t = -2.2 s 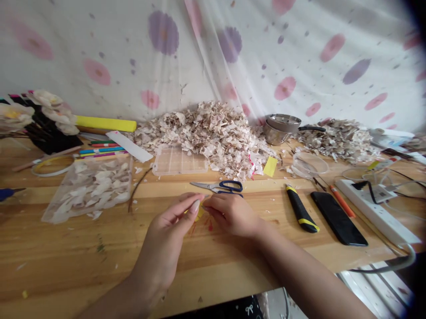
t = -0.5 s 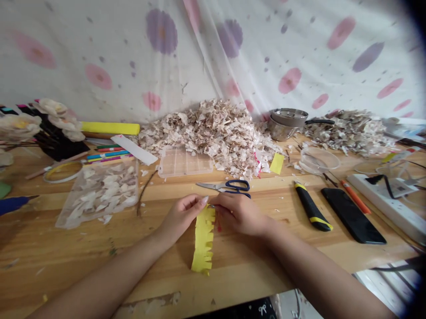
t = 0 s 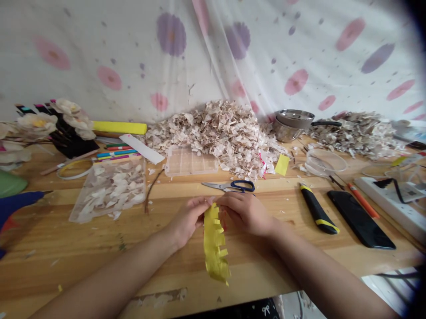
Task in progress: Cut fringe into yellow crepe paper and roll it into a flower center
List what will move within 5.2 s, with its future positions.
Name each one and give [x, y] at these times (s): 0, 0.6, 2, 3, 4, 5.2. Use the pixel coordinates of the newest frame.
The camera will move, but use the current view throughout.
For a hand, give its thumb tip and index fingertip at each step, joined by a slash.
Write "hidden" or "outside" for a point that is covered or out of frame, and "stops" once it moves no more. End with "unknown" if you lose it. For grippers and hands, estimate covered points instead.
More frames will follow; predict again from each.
yellow fringed crepe paper strip: [214, 244] [201, 242] [200, 246] [210, 243] [206, 242] [196, 250]
left hand: [217, 200]/[216, 207] [216, 206]/[217, 215] [215, 209]/[215, 212] [217, 203]/[220, 207] [218, 202]/[215, 209] [217, 213]/[218, 214]
right hand: [225, 207]/[213, 203] [220, 195]/[220, 220] [215, 198]/[218, 214] [216, 203]/[221, 209] [218, 209]/[220, 213] [217, 201]/[224, 220]

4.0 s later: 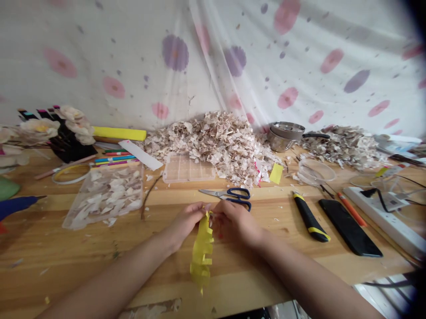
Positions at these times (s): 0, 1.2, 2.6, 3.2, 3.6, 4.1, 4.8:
yellow fringed crepe paper strip: [202, 250] [192, 258] [198, 252] [199, 251] [199, 257] [198, 252] [203, 240]
left hand: [215, 209]/[211, 216] [213, 220]/[214, 221] [210, 211]/[210, 221] [211, 211]/[211, 220] [217, 208]/[214, 218] [210, 210]/[211, 218] [216, 207]/[219, 209]
right hand: [215, 216]/[217, 220] [214, 208]/[220, 227] [216, 198]/[213, 223] [212, 211]/[216, 218] [219, 214]/[215, 220] [214, 199]/[215, 224] [220, 203]/[222, 215]

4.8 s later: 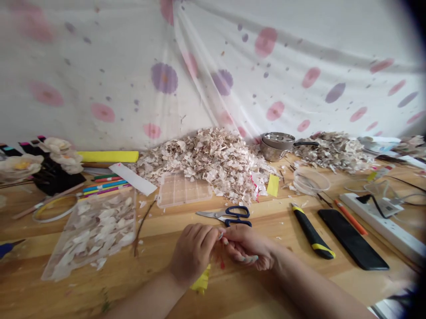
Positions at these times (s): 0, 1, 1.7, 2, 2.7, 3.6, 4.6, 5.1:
yellow fringed crepe paper strip: [203, 276] [206, 270] [206, 274] [198, 273] [201, 270] [200, 282] [202, 275] [202, 292]
left hand: [215, 234]/[218, 236] [216, 229]/[218, 241] [214, 227]/[216, 237] [215, 225]/[213, 233] [215, 228]/[215, 238] [215, 236]/[219, 239] [217, 230]/[215, 243] [217, 240]/[222, 249]
right hand: [218, 228]/[222, 242] [223, 212]/[221, 234] [213, 227]/[218, 239] [220, 234]/[212, 234] [221, 217]/[220, 231] [217, 229]/[219, 241] [219, 221]/[223, 240] [218, 230]/[222, 247]

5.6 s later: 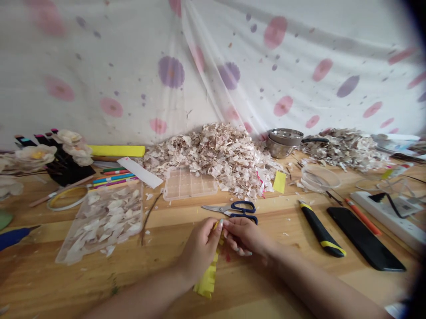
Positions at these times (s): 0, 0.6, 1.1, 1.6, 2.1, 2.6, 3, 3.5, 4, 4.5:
yellow fringed crepe paper strip: [209, 273] [207, 264] [210, 271] [209, 272] [207, 263] [208, 274] [210, 271] [207, 266] [211, 268] [211, 270]
left hand: [222, 224]/[223, 235] [224, 218]/[221, 227] [221, 223]/[224, 235] [223, 226]/[225, 233] [222, 220]/[217, 234] [221, 229]/[223, 240] [222, 228]/[225, 237] [222, 220]/[221, 231] [219, 221]/[216, 235] [215, 232]/[223, 234]
right hand: [219, 221]/[225, 235] [225, 225]/[222, 230] [223, 213]/[225, 238] [221, 224]/[226, 234] [227, 229]/[222, 231] [223, 221]/[224, 242] [222, 225]/[227, 237] [219, 224]/[226, 237] [227, 214]/[231, 229] [225, 221]/[227, 237]

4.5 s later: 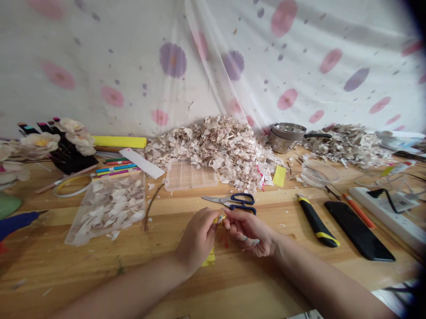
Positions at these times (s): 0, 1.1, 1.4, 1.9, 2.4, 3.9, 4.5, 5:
left hand: [215, 220]/[223, 223] [215, 220]/[223, 224] [214, 223]/[223, 228] [219, 224]/[225, 226] [219, 220]/[222, 224] [226, 213]/[225, 224] [224, 213]/[222, 224] [227, 216]/[225, 227]
right hand: [225, 211]/[227, 225] [223, 214]/[226, 224] [223, 214]/[227, 229] [225, 214]/[231, 230] [222, 214]/[227, 228] [221, 216]/[225, 230] [222, 227]/[228, 233] [222, 233]/[228, 236]

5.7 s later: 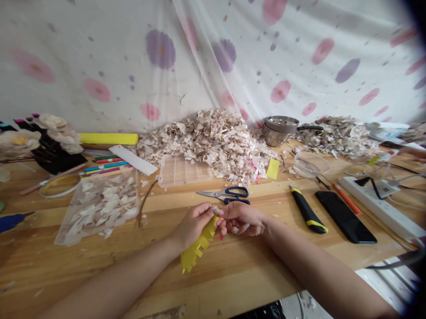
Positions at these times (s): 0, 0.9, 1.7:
right hand: [215, 212]/[219, 226] [213, 220]/[223, 226] [212, 222]/[218, 229]

